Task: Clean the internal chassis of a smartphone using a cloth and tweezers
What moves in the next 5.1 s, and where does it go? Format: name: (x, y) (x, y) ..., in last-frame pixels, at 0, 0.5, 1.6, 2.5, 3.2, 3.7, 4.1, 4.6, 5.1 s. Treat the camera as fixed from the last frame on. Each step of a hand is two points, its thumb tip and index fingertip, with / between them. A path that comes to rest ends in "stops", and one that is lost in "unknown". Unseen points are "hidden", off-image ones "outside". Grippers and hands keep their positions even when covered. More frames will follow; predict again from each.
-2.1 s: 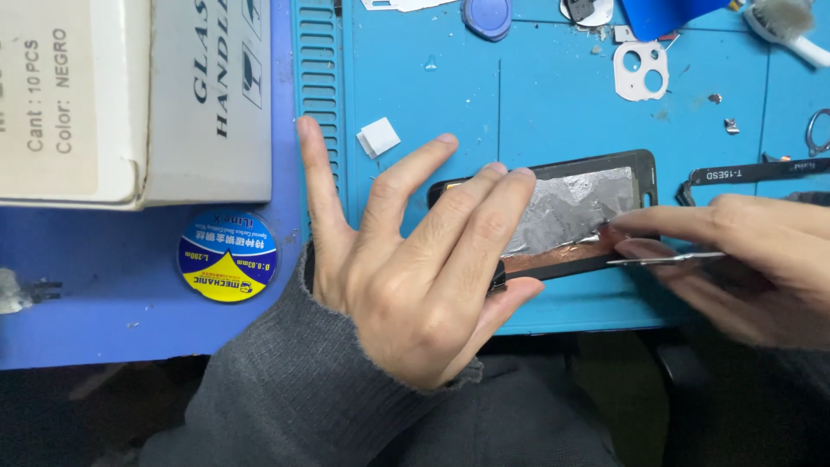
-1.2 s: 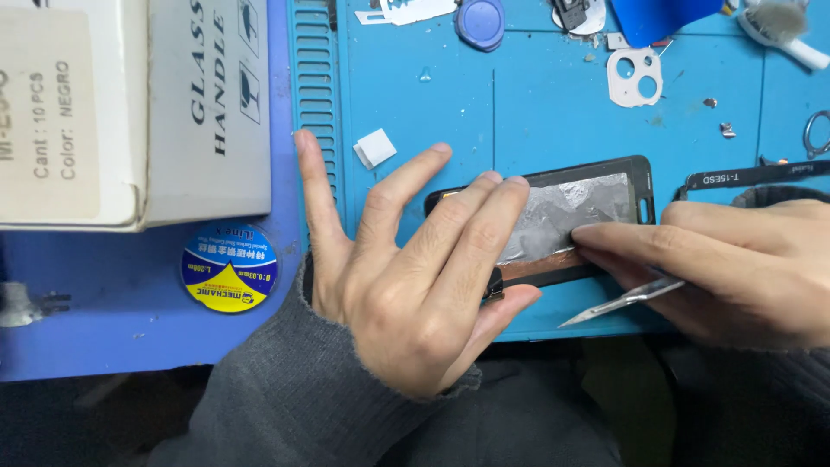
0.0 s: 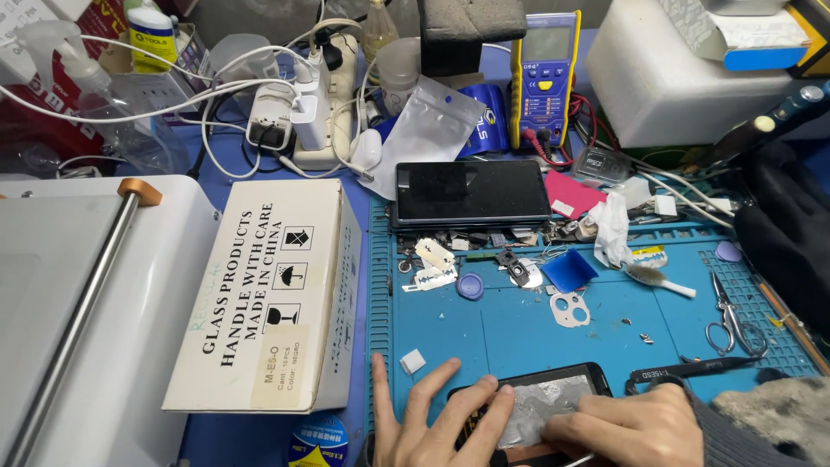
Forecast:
black smartphone display panel: (537, 410) (528, 403) (522, 410) (523, 409) (524, 405) (522, 407) (526, 408) (531, 412) (512, 412)
metal scalpel: hidden (572, 456) (645, 452) (665, 459) (796, 448) (766, 399) (742, 360) (712, 311) (652, 435)
crumpled silver foil piece: hidden hidden (567, 427) (586, 427) (671, 426) (665, 398) (660, 374) (653, 342) (653, 342)
left hand: (511, 412)/(519, 391) (533, 454)/(509, 391) (544, 453)/(493, 386) (547, 452)/(495, 385) (547, 447)/(497, 382) (537, 437)/(496, 381) (528, 443)/(493, 378) (541, 444)/(495, 374) (515, 439)/(490, 372)
right hand: (552, 453)/(546, 437) (562, 442)/(550, 436) (597, 436)/(573, 414) (631, 446)/(600, 433) (731, 408)/(721, 437) unknown

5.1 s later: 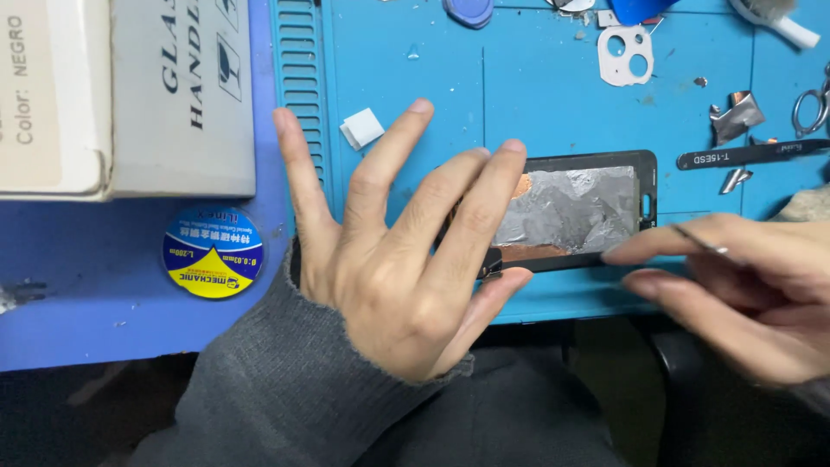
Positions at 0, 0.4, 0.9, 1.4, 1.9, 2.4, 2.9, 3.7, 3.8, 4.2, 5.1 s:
black smartphone display panel: (547, 213) (525, 215) (534, 219) (531, 221) (525, 231) (518, 238) (681, 298) (631, 266) (647, 262) (622, 246) (624, 255)
metal scalpel: (711, 246) (599, 265) (636, 235) (550, 307) (565, 289) (579, 274) (618, 284) outside outside outside outside
dirty beige cloth: (807, 205) (807, 205) (807, 205) (807, 205) (807, 205) (807, 205) (807, 205) (807, 205) (807, 205) (807, 205) outside
left hand: (549, 259)/(514, 142) (507, 307)/(504, 165) (550, 296)/(506, 170) (518, 182)/(504, 175) (526, 326)/(448, 76) (517, 315)/(431, 91) (632, 446)/(454, 49) (603, 353)/(531, 121) (595, 348)/(533, 132) (565, 296)/(540, 127) (569, 288)/(538, 127)
right hand: (641, 283)/(614, 248) (574, 250)/(551, 234) (614, 234)/(605, 207) (579, 289)/(560, 248) (569, 271)/(574, 236) (579, 272)/(570, 248) (575, 259)/(551, 231) (680, 273)/(644, 201) (694, 269)/(710, 181) outside outside

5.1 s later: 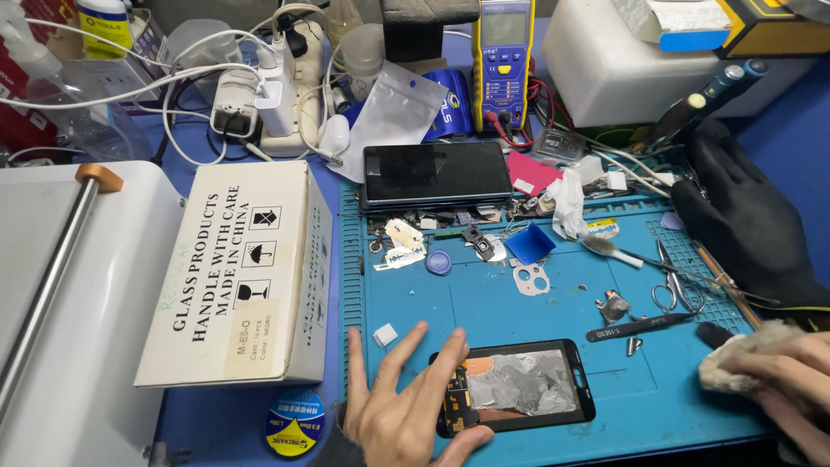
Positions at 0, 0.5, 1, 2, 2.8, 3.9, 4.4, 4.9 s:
black smartphone display panel: (512, 388) (502, 399) (502, 399) (502, 399) (502, 399) (490, 369) (495, 375) (500, 400)
dirty beige cloth: (746, 361) outside outside hidden outside (594, 390) (570, 367) (545, 365)
left hand: (501, 416)/(461, 333) outside/(559, 451) outside outside unknown

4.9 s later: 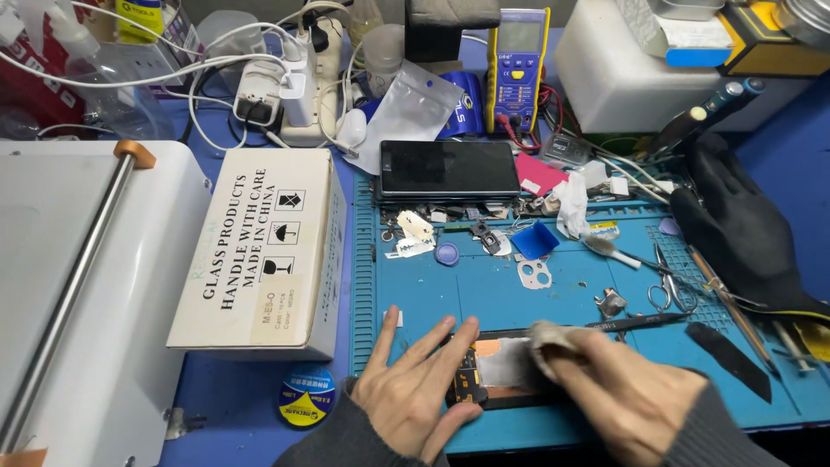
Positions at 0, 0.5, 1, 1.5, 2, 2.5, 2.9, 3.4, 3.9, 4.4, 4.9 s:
black smartphone display panel: (512, 368) (507, 366) (522, 353) (523, 355) (528, 352) (527, 355) (518, 371) (524, 365) (524, 364) (526, 361) (515, 354)
dirty beige cloth: (551, 345) (536, 348) (508, 375) (517, 390) (518, 387) (516, 389) (578, 384) (715, 384) (639, 390) (685, 392) (657, 391)
left hand: (483, 400)/(470, 321) (483, 398)/(473, 320) (483, 399)/(471, 319) (490, 397)/(475, 320) (495, 398)/(481, 324) (499, 399)/(483, 329) (490, 407)/(480, 333) (487, 400)/(476, 332) (478, 398)/(473, 342) (481, 401)/(472, 341) (552, 437)/(529, 381)
right hand: (585, 379)/(549, 348) (562, 377)/(536, 350) (538, 407)/(517, 392) (521, 395)/(535, 419) (519, 397)/(529, 411) (507, 399)/(509, 404) (588, 419)/(583, 401) (745, 417)/(698, 379) (655, 328)/(674, 315) (702, 433)/(673, 388) (657, 411)/(633, 382)

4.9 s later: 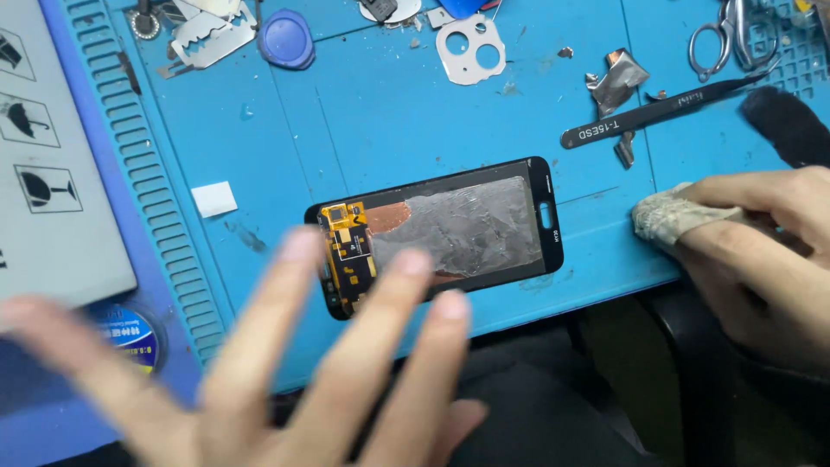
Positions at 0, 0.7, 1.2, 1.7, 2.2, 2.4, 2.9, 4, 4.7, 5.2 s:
black smartphone display panel: (434, 239) (440, 213) (442, 226) (454, 209) (444, 205) (439, 205) (440, 204) (443, 268) (453, 233) (442, 203)
dirty beige cloth: (681, 221) (644, 201) (588, 233) (617, 237) (606, 229) (576, 196) (574, 170) (575, 197) (570, 204) (592, 232)
left hand: (496, 420)/(461, 297) (548, 268)/(494, 155) (549, 284)/(491, 160) (549, 234)/(498, 160) (546, 253)/(497, 145) (545, 258)/(492, 145) (558, 263)/(497, 140) (619, 447)/(521, 159) (631, 324)/(524, 151) (547, 261)/(511, 130)
right hand: (671, 249)/(644, 207) (639, 230)/(609, 184) (589, 285)/(573, 244) (619, 283)/(629, 215) (594, 206)/(586, 160) (598, 244)/(574, 204) (569, 191)/(563, 176) (599, 222)/(572, 237) (581, 221)/(575, 207) (625, 269)/(587, 248)

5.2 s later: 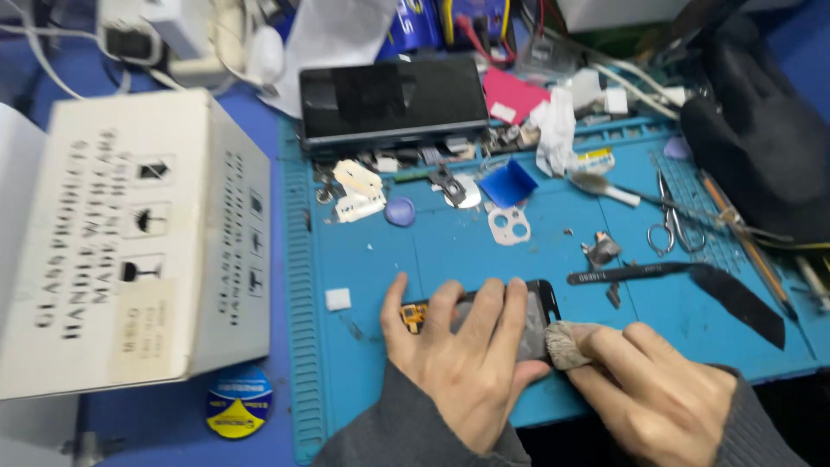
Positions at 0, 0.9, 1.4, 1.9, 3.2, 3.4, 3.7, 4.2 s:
black smartphone display panel: (480, 327) (479, 339) (484, 340) (484, 346) (490, 337) (491, 336) (483, 327) (464, 315)
dirty beige cloth: (567, 345) (551, 318) (552, 309) (555, 303) (574, 366) (586, 391) (630, 359) (605, 361)
black curved tweezers: (629, 272) (629, 272) (633, 286) (657, 288) (632, 283) stops
left hand: (549, 372)/(515, 287) (554, 373)/(511, 294) (554, 376)/(514, 296) (554, 393)/(520, 307) (576, 381)/(525, 296) (572, 368)/(523, 295) (558, 336)/(515, 290) (540, 343)/(496, 268)
right hand: (584, 363)/(569, 358) (569, 322)/(549, 318) (563, 308)/(552, 314) (575, 324)/(559, 312) (592, 361)/(584, 367) (605, 394)/(602, 408) (657, 383)/(616, 354) (615, 386)/(590, 359)

